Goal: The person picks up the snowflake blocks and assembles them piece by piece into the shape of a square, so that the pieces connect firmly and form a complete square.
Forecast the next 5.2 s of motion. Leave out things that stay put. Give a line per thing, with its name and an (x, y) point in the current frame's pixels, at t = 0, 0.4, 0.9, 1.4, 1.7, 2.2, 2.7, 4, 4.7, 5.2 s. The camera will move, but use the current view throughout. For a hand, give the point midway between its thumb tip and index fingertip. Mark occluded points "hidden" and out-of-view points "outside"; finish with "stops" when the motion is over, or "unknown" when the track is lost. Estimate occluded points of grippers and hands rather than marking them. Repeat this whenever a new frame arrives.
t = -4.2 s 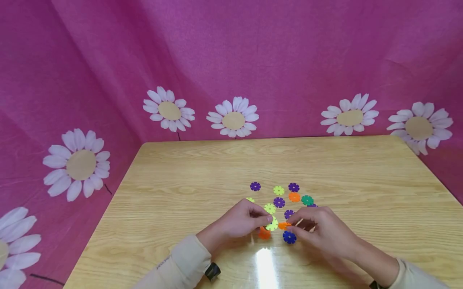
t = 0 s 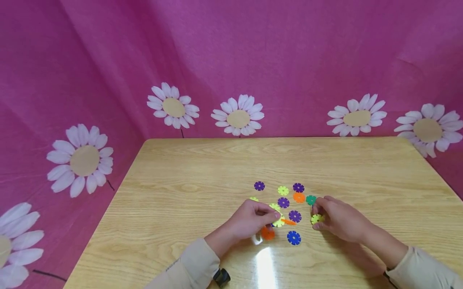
yellow snowflake block: (279, 222) (277, 221) (276, 218) (276, 217) (277, 218) (277, 219) (279, 220) (272, 239) (267, 232) (267, 233)
orange snowflake block: (289, 222) (288, 221) (285, 218) (286, 216) (287, 217) (287, 216) (289, 217) (280, 232) (274, 223) (274, 223)
yellow snowflake block: (316, 219) (315, 217) (309, 218) (305, 217) (303, 218) (302, 217) (302, 217) (290, 229) (282, 220) (283, 220)
left hand: (281, 213) (280, 212) (278, 210) (278, 210) (279, 211) (280, 211) (281, 212) (295, 219) (283, 213) (284, 214)
right hand: (312, 219) (311, 218) (307, 217) (305, 215) (302, 215) (302, 214) (302, 214) (290, 225) (309, 203) (318, 207)

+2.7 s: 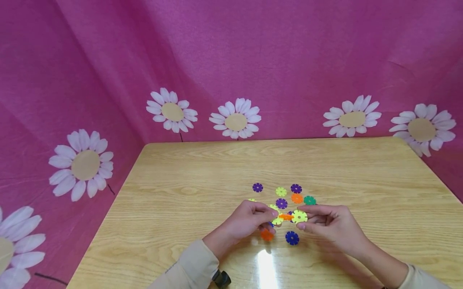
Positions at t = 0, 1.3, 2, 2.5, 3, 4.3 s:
yellow snowflake block: (277, 220) (270, 238) (265, 232) stops
orange snowflake block: (287, 217) (278, 231) (272, 223) stops
yellow snowflake block: (299, 217) (288, 228) (280, 219) stops
left hand: (279, 212) (292, 219) (281, 212) stops
right hand: (299, 214) (287, 225) (306, 203) (315, 207) (314, 207) (306, 206)

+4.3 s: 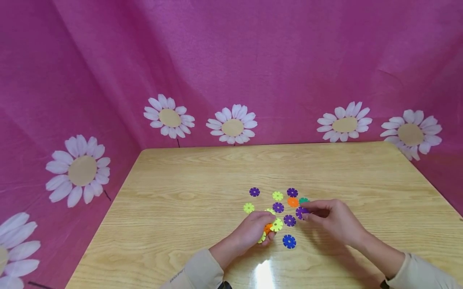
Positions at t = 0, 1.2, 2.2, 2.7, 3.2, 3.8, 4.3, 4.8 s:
purple snowflake block: (302, 213) (288, 220) (287, 219) (284, 218) (284, 221) (284, 220) (282, 220) (285, 215)
right hand: (302, 209) (290, 216) (290, 217) (287, 217) (287, 219) (287, 219) (285, 219) (288, 212)

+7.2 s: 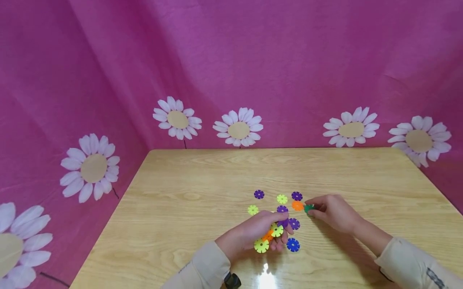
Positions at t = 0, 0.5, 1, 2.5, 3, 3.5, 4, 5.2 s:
yellow snowflake block: (261, 245) (260, 246) (259, 247) hidden (266, 254) (265, 253) stops
purple snowflake block: (284, 222) (284, 225) (284, 226) hidden (277, 222) (276, 221) stops
green snowflake block: (309, 209) (298, 216) (295, 219) (287, 224) (282, 216) (281, 216) stops
purple snowflake block: (294, 224) (294, 224) (294, 224) (294, 224) (294, 224) (294, 223) (293, 222) (287, 214)
right hand: (305, 206) (296, 208) (295, 211) (285, 210) (295, 214) (295, 219) (293, 220) (293, 212)

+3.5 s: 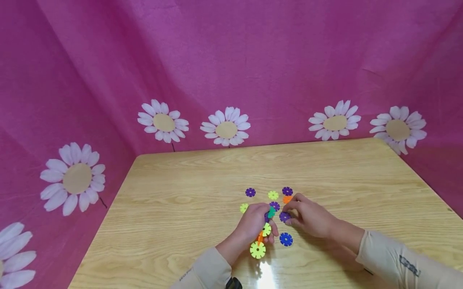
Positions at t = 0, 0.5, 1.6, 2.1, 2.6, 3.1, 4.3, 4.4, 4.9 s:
yellow snowflake block: (258, 250) (254, 248) (254, 249) (255, 250) (257, 250) (259, 251) (266, 255) (269, 255) (271, 256)
orange snowflake block: (260, 238) (257, 236) (257, 236) (258, 237) (260, 239) (260, 239) (265, 244) (267, 244) (268, 245)
purple snowflake block: (285, 218) (283, 218) (277, 209) (274, 210) (274, 210) (273, 210) (271, 209) (272, 210) (271, 213)
right hand: (286, 214) (284, 215) (283, 208) (281, 209) (279, 208) (276, 208) (275, 207) (276, 204) (277, 202)

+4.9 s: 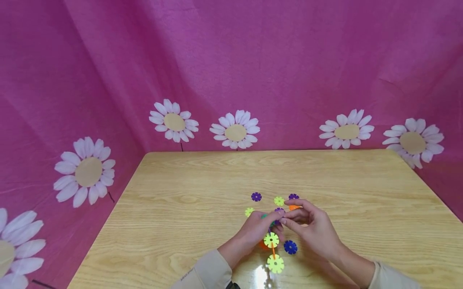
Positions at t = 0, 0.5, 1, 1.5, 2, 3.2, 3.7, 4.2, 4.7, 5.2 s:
blue snowflake block: (290, 247) (290, 247) (290, 247) (290, 247) (293, 238) (293, 224) stops
right hand: (284, 208) (289, 229) (288, 241) (289, 243) (292, 235) (293, 219) (292, 218) (291, 218) stops

